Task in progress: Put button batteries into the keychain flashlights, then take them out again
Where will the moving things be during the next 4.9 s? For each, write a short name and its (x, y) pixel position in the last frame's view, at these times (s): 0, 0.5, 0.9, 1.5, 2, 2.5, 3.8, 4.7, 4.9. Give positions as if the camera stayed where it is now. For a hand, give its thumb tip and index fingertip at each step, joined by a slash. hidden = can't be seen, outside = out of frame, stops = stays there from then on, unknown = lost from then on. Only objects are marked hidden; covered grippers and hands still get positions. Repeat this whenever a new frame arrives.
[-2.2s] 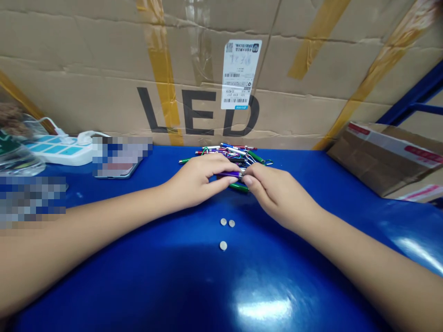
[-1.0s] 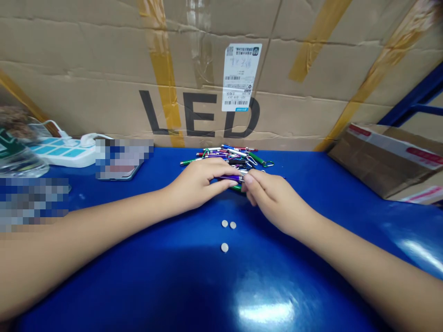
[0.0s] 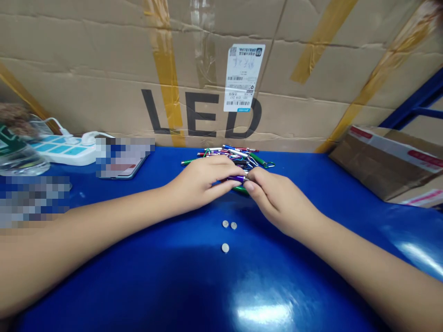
right hand: (244, 180)/(253, 194) (243, 178)/(247, 196) (243, 186)/(253, 199) (249, 187)/(256, 196) (241, 181)/(243, 193) (246, 177)/(252, 199) (248, 178)/(255, 194) (241, 182)/(248, 192) (242, 178)/(247, 196)

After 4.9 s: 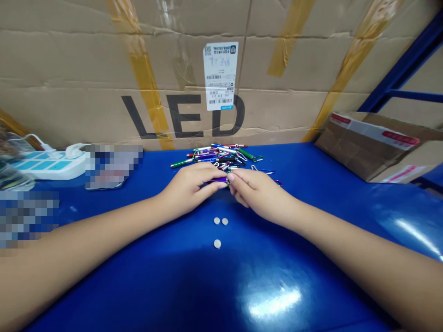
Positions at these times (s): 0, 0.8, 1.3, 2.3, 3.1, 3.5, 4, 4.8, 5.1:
right hand: (227, 175)/(234, 192) (228, 176)/(235, 193) (230, 182)/(238, 187) (226, 174)/(234, 193) (228, 177)/(238, 194) (235, 183)/(239, 187) (228, 184)/(239, 200) (230, 184)/(232, 185) (236, 183)/(237, 185)

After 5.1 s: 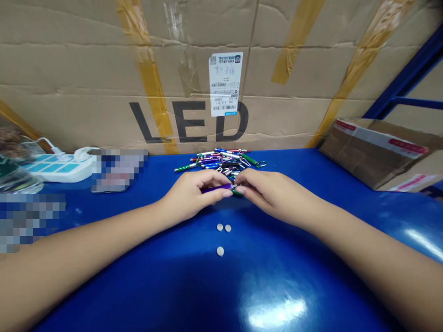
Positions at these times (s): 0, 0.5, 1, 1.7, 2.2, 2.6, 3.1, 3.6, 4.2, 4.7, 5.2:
purple flashlight pen body: (219, 187) (222, 191) (222, 189) (222, 192) (228, 189) (230, 194) (230, 194) (226, 185) (230, 191) (224, 182) (225, 184)
left hand: (232, 193)/(232, 187) (230, 195)/(230, 190) (230, 193)/(231, 187) (234, 196)/(231, 198) (233, 182)/(232, 185) (233, 190)/(224, 205) (228, 197)/(220, 195) (232, 177)/(218, 194) (230, 199)/(216, 193) (229, 186)/(225, 184) (230, 187)/(227, 186)
right hand: (239, 189)/(240, 191) (232, 188)/(241, 206) (232, 192)/(244, 203) (234, 197)/(246, 207) (238, 191)/(246, 199) (237, 197)/(249, 206) (232, 187)/(243, 204) (234, 182)/(243, 199) (231, 183)/(244, 203) (236, 181)/(245, 203) (249, 168)/(249, 195)

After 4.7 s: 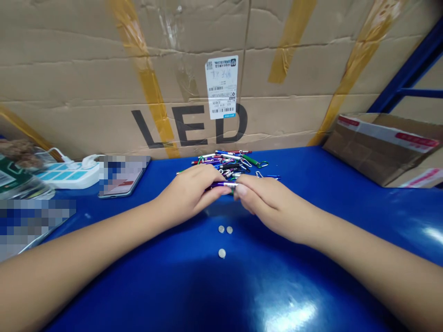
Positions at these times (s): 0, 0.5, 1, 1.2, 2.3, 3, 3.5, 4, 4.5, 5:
purple flashlight pen body: (223, 184) (224, 186) (222, 180) (220, 185) (221, 185) (223, 187) (225, 180) (216, 174) hidden hidden
purple cap with carabiner: hidden hidden (271, 187) (256, 189) (237, 186) (238, 183) (237, 177) (238, 175) hidden hidden
blue flashlight pen body: hidden hidden hidden hidden hidden hidden hidden hidden (182, 199) (197, 198)
left hand: (228, 188)/(224, 186) (229, 189)/(226, 188) (223, 180)/(226, 182) (233, 194)/(229, 183) (234, 190)/(227, 196) (230, 190)/(221, 198) (228, 181)/(224, 196) (219, 177)/(221, 174) (194, 193)/(182, 193) (194, 199)/(201, 195)
right hand: (234, 183)/(243, 204) (247, 170)/(249, 196) (282, 191)/(284, 196) (261, 196)/(265, 198) (235, 188)/(235, 198) (240, 186)/(242, 185) (240, 181)/(245, 181) (244, 175)/(247, 181) (243, 186)/(246, 190) (231, 228)/(228, 228)

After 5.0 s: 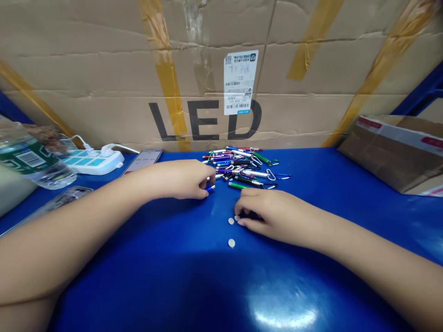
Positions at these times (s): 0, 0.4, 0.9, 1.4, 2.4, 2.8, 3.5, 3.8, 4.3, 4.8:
blue flashlight pen body: (208, 189) (217, 197) (232, 184) (232, 188) (233, 185) (235, 187) (233, 182) (210, 159) (213, 165) (213, 170)
silver button battery: (237, 219) (237, 216) (254, 177) (243, 186) hidden hidden hidden hidden hidden hidden
silver button battery: (230, 220) (230, 220) (230, 220) (230, 220) (230, 219) (245, 186) hidden hidden hidden (231, 188)
left hand: (206, 191)/(212, 187) (212, 200)/(224, 196) (237, 192)/(235, 187) (241, 196)/(239, 191) (239, 192)/(238, 187) (238, 193)/(238, 187) (236, 188)/(236, 184) (221, 160)/(218, 153) (221, 167)/(222, 161) (224, 172)/(223, 165)
right hand: (241, 219)/(238, 220) (241, 217)/(235, 218) (258, 181)/(256, 180) (250, 187)/(244, 186) (235, 221)/(229, 224) (250, 193)/(246, 190) (249, 189)/(245, 179) (224, 202)/(221, 202) (242, 180)/(237, 183) (237, 188)/(237, 193)

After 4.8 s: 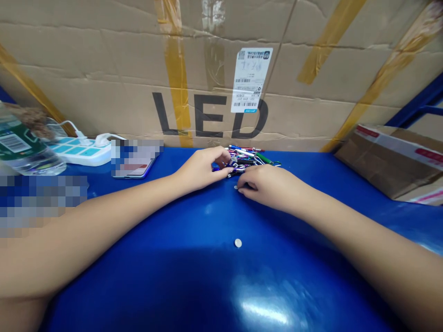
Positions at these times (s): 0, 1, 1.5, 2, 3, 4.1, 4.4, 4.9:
blue flashlight pen body: (219, 168) (227, 174) (236, 183) (235, 179) (237, 184) (239, 179) (240, 177) (255, 180)
silver button battery: (236, 187) (243, 180) (248, 180) hidden hidden hidden hidden hidden
silver button battery: (238, 243) (238, 243) (238, 243) (238, 243) (247, 183) hidden hidden hidden
left hand: (231, 170)/(230, 163) (231, 180)/(232, 176) (239, 190)/(242, 187) (237, 184)/(239, 181) (239, 188)/(242, 185) (196, 200)/(198, 200) (242, 181)/(247, 180) (255, 182)/(256, 178)
right hand: (244, 187)/(242, 193) (248, 182)/(249, 188) (250, 182)/(252, 183) (249, 223)/(245, 209) (249, 187)/(250, 181) (261, 177)/(259, 175) (260, 177)/(257, 175) (259, 183)/(255, 172)

